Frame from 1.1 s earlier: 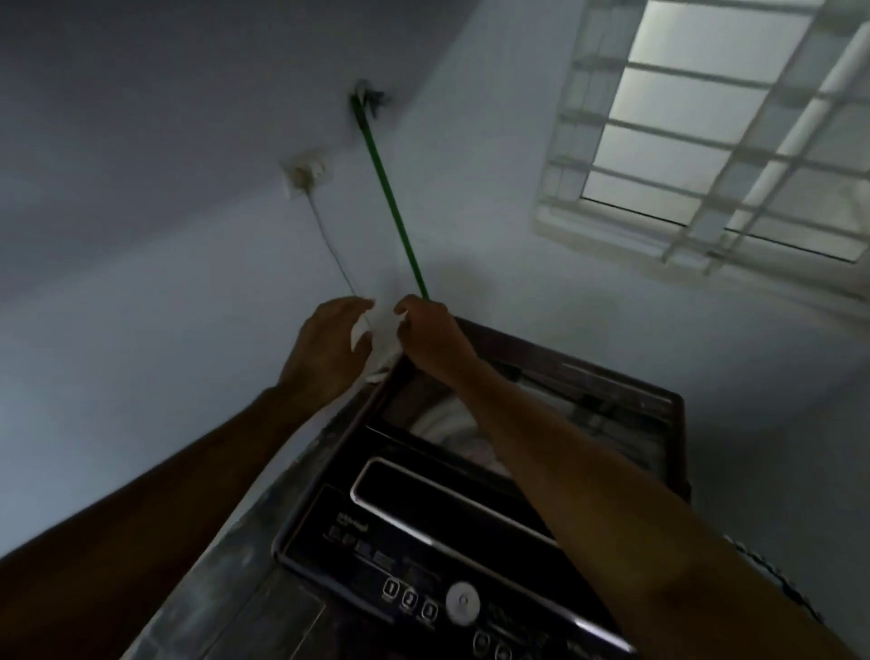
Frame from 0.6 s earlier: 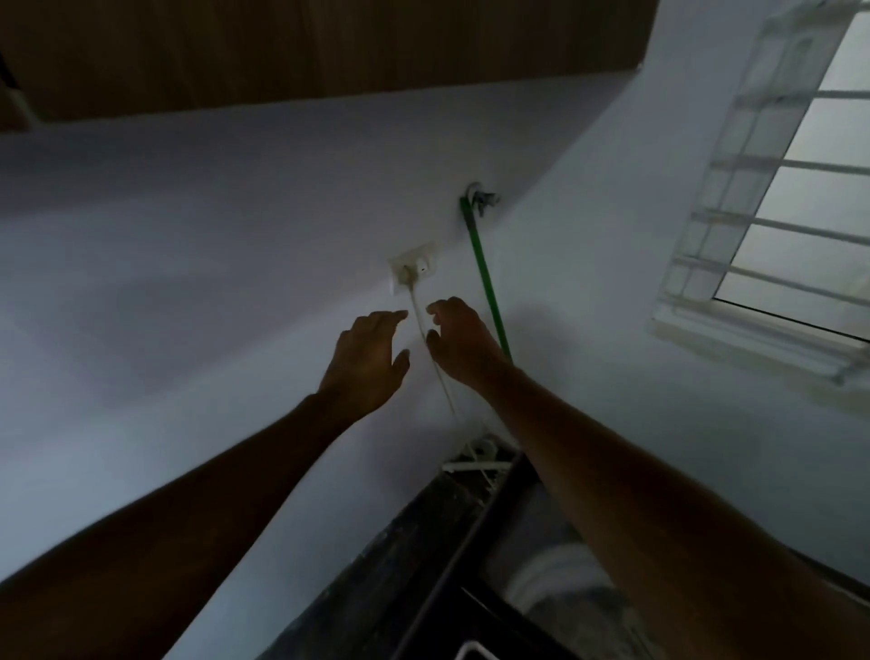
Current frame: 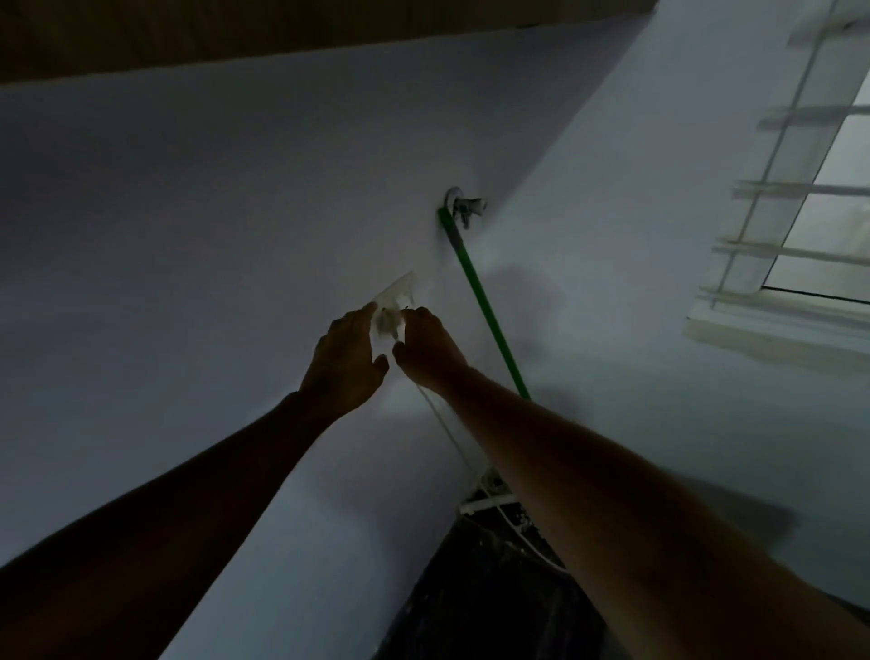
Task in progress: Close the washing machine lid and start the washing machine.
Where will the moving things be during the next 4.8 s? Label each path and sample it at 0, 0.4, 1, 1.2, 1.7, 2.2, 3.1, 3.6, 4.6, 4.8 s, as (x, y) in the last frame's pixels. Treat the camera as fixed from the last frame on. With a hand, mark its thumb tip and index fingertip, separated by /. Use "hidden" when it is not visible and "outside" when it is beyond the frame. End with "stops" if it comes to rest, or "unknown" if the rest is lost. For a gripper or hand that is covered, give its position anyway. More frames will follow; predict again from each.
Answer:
left hand: (389, 356)/(369, 301) (395, 344)/(377, 289) (391, 344)/(383, 289) (387, 338)/(386, 293) (393, 336)/(385, 287) (432, 359)/(423, 300) outside/(643, 576) outside outside outside
right hand: (406, 342)/(403, 314) (391, 340)/(398, 324) (381, 344)/(389, 325) (380, 331)/(393, 322) (388, 324)/(392, 323) (467, 371)/(471, 323) outside/(783, 582) outside outside outside

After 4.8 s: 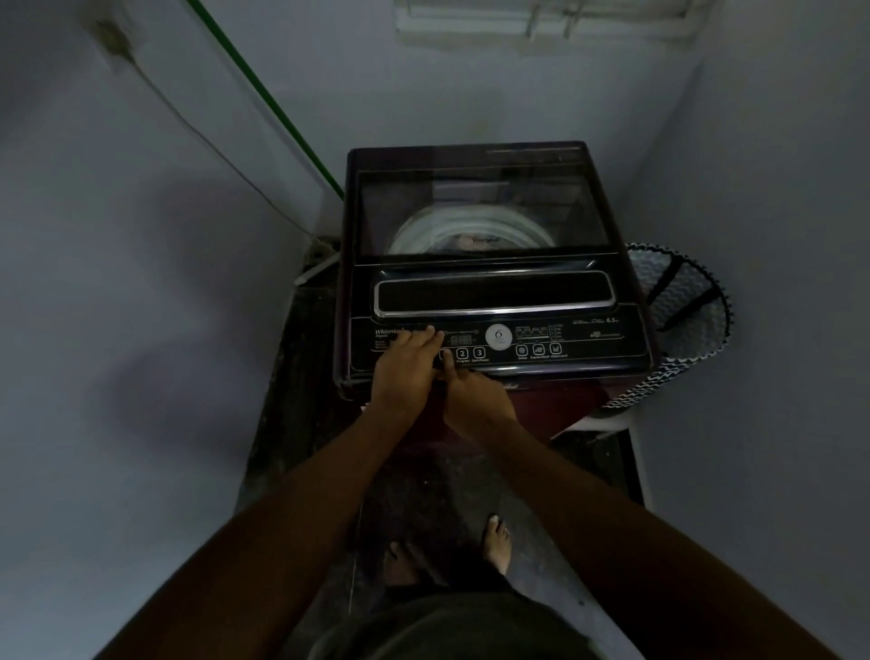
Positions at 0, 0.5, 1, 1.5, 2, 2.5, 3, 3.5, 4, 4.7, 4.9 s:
left hand: (439, 367)/(438, 328) (436, 350)/(441, 325) (445, 372)/(440, 327) (459, 374)/(441, 331) (458, 372)/(448, 321) (463, 368)/(458, 322) (460, 366)/(457, 322) (451, 344)/(460, 324) (458, 358)/(457, 323) (465, 375)/(455, 325) (486, 379)/(467, 320)
right hand: (450, 394)/(450, 345) (434, 388)/(429, 371) (466, 399)/(455, 348) (473, 407)/(465, 347) (471, 410)/(466, 346) (474, 402)/(465, 346) (472, 402)/(467, 345) (448, 378)/(446, 368) (471, 386)/(465, 354) (497, 387)/(482, 344) (498, 381)/(482, 346)

